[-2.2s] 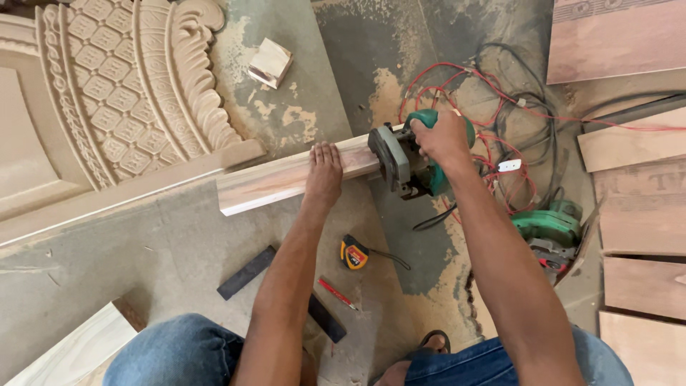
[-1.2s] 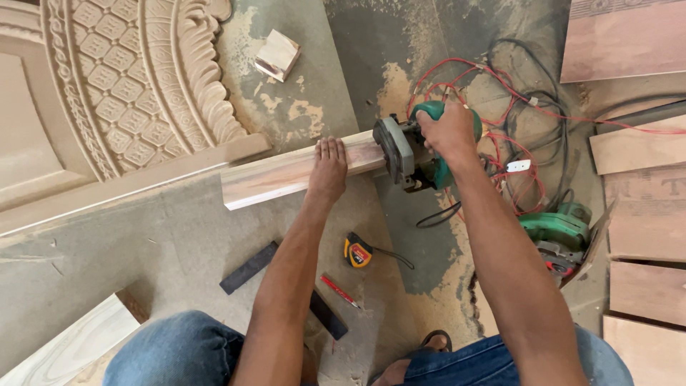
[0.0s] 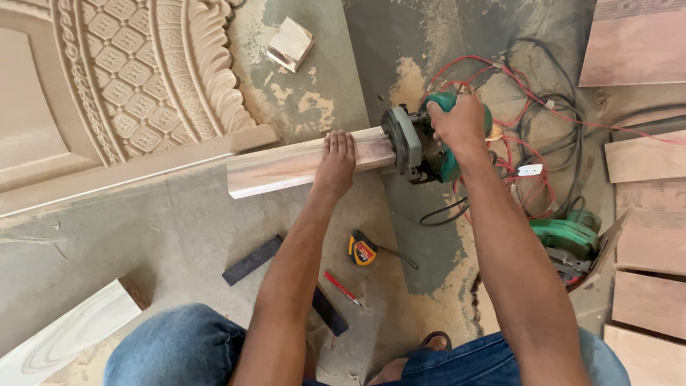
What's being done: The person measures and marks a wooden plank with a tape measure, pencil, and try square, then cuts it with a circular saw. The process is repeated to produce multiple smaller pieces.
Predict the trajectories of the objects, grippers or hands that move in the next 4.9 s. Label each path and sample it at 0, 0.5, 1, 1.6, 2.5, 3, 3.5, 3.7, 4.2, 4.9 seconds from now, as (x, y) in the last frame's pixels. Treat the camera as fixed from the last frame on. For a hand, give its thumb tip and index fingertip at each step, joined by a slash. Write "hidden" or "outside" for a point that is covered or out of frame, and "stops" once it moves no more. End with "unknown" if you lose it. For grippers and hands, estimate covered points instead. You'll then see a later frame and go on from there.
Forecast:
teal circular saw with silver base plate: (433, 140) (432, 136) (431, 132) (420, 116) (463, 151) (464, 146) (473, 146) stops
wooden plank with pinkish grain: (310, 163) (310, 163) (310, 163) (308, 161) (308, 154) (302, 159) (307, 157) (310, 165) (294, 177) (293, 175)
left hand: (344, 165)/(346, 133) (343, 166)/(347, 134) (344, 166)/(348, 134) (348, 166)/(350, 137) (348, 174)/(343, 127) (339, 174)/(338, 132) (280, 66)/(277, 48) (284, 146)/(282, 129) (294, 187)/(283, 171) (294, 189)/(283, 171)
right hand: (429, 104)/(435, 120) (429, 99)/(437, 117) (428, 95)/(436, 108) (432, 84)/(433, 95) (505, 155)/(496, 155) (511, 165)/(499, 164) (374, 151)/(393, 138) (362, 143)/(379, 134) (394, 139)/(377, 133) (374, 159)/(378, 153)

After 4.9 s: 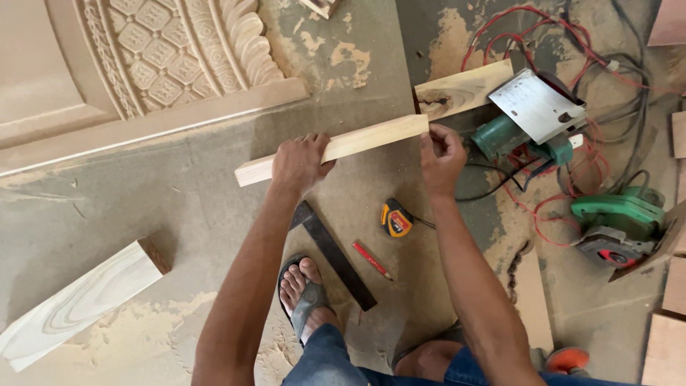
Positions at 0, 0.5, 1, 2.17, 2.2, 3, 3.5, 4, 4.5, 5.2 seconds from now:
wooden plank with pinkish grain: (333, 149) (332, 152) (330, 147) (328, 149) (328, 149) (323, 155) (302, 156) (294, 157) (288, 160) (285, 160)
left hand: (333, 164)/(322, 143) (333, 162)/(321, 147) (332, 160)/(320, 147) (331, 160)/(318, 147) (332, 160)/(318, 147) (335, 165)/(322, 149) (312, 184)/(297, 146) (216, 189)/(207, 185) (222, 194)/(203, 176) (230, 186)/(212, 165)
right hand: (424, 135)/(429, 128) (437, 127)/(439, 126) (423, 131)/(425, 127) (417, 110)/(419, 109) (417, 110)/(419, 109) (396, 132)/(398, 119) (360, 166)/(369, 139) (369, 158)/(381, 154) (371, 156)/(377, 142) (365, 160)/(378, 136)

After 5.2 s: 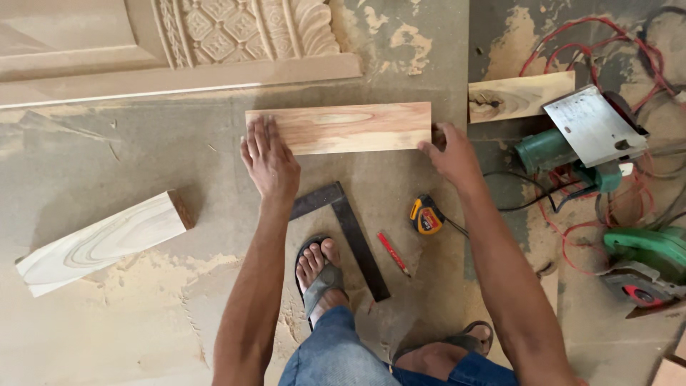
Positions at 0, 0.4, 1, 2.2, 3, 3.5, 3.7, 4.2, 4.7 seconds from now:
wooden plank with pinkish grain: (339, 128) (338, 128) (294, 145) (296, 139) (301, 139) (301, 135) (302, 137) (312, 128) (312, 129)
left hand: (282, 142)/(270, 116) (293, 137)/(279, 112) (301, 178)/(310, 167) (286, 177)/(288, 167) (290, 147)/(278, 120) (292, 145)/(278, 117) (307, 149)/(293, 121) (368, 161)/(364, 125) (369, 162)/(364, 125)
right hand: (420, 145)/(438, 123) (419, 145)/(443, 101) (383, 180)/(386, 141) (396, 143)/(405, 122) (376, 172)/(386, 128) (378, 172)/(389, 125) (383, 173)/(406, 116) (394, 164)/(406, 153) (400, 162)/(404, 158)

